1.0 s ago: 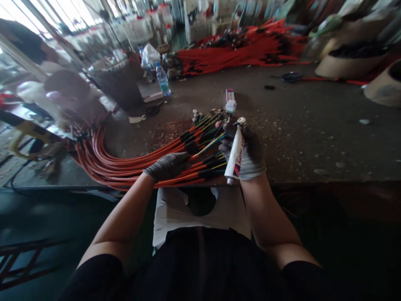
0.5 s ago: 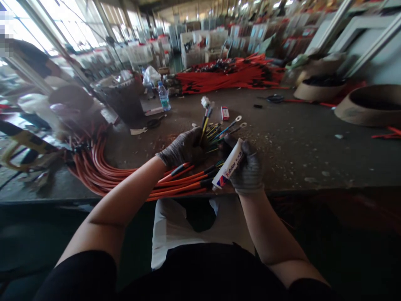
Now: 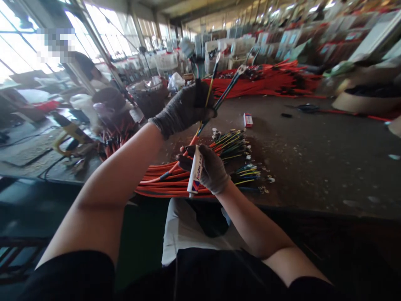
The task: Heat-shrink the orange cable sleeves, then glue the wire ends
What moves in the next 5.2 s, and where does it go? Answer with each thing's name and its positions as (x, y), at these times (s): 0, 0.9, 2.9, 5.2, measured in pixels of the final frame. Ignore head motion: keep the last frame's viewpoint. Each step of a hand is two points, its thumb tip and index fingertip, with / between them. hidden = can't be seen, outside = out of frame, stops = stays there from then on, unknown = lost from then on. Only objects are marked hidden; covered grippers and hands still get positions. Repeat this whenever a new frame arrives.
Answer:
white glue tube: (195, 170) (204, 183) (222, 169) hidden
orange cable with wire terminals: (170, 171) (170, 182) hidden (171, 183)
left hand: (213, 115)/(209, 107) (175, 134)/(193, 145) unknown
right hand: (199, 148)/(191, 150) (202, 159)/(196, 161) (232, 152)/(220, 159) unknown

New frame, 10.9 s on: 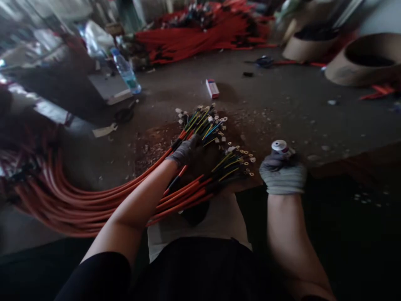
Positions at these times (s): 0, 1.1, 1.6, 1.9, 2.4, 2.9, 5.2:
white glue tube: (282, 148) (179, 136) (186, 143) (186, 150) (205, 149) (220, 147) (180, 136)
orange cable with wire terminals: (177, 179) (191, 154) (184, 164) (183, 179) (178, 192) (170, 191) (162, 209)
left hand: (200, 149)/(200, 146) (183, 126)/(190, 136) (191, 133)/(197, 144) (187, 137)/(200, 132) (215, 162)/(203, 130) (187, 142)/(184, 135) (118, 131)/(126, 133)

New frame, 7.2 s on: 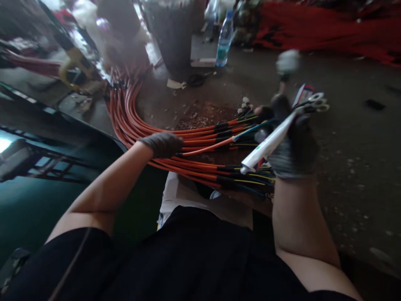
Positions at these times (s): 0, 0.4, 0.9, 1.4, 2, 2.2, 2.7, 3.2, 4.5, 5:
white glue tube: (269, 144) (329, 149) (321, 171) (272, 164) (269, 157) (281, 172) (294, 153) (256, 152) (189, 130) (179, 137)
orange cable with wire terminals: (188, 154) (206, 151) (214, 163) hidden hidden hidden hidden hidden hidden hidden
orange cable with wire terminals: hidden hidden hidden hidden (208, 143) (203, 135) (202, 147) (187, 148) (122, 163) (136, 155)
left hand: (184, 144)/(182, 147) (194, 156)/(196, 152) (241, 172)/(243, 160) (241, 129)/(239, 128) (240, 146)/(233, 139) (237, 116)/(236, 116) (250, 134)/(251, 128) (256, 109)/(255, 108) (157, 148)/(155, 115) (136, 87)/(146, 98)
right hand: (297, 112)/(283, 103) (339, 120)/(342, 108) (369, 157)/(343, 148) (289, 150)/(275, 149) (284, 140)/(273, 143) (292, 149)/(280, 151) (348, 105)/(302, 117) (294, 125)/(290, 120) (203, 120)/(191, 121) (196, 122)/(188, 119)

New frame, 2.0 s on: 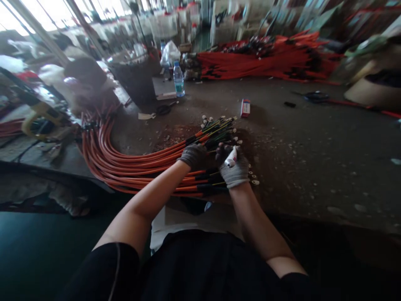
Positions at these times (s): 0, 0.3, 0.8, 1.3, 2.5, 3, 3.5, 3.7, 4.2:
white glue tube: (231, 157) (243, 166) (233, 149) (212, 155) (154, 151) (146, 159) (173, 167) (168, 179) (204, 178)
orange cable with wire terminals: (184, 159) (177, 153) (173, 162) (159, 167) (97, 193) (112, 184) (134, 184) (143, 183) (149, 171)
left hand: (210, 155)/(203, 150) (199, 132)/(199, 131) (206, 143)/(208, 139) (200, 126)/(200, 125) (126, 171)/(122, 146) (102, 129)/(114, 135) (205, 222)/(204, 206) (215, 219)/(215, 205) (166, 162)/(165, 148)
right hand: (237, 142)/(229, 145) (243, 146)/(236, 150) (245, 113)/(228, 124) (227, 130)/(223, 128) (161, 141)/(155, 144) (153, 144)/(151, 143) (173, 149)/(173, 154) (161, 165)/(165, 161) (202, 143)/(187, 152)

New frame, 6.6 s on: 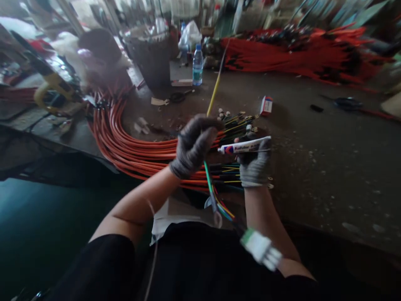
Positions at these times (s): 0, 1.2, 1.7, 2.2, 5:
white glue tube: (244, 146) (226, 137) (218, 117) hidden hidden
orange cable with wire terminals: (183, 162) (153, 165) (161, 164) (162, 164) hidden
left hand: (212, 126)/(219, 123) (177, 145)/(176, 107) (182, 91)/(176, 112) (175, 109)/(177, 116) unknown
right hand: (272, 137)/(248, 140) (241, 120)/(224, 125) (241, 95)/(223, 107) unknown

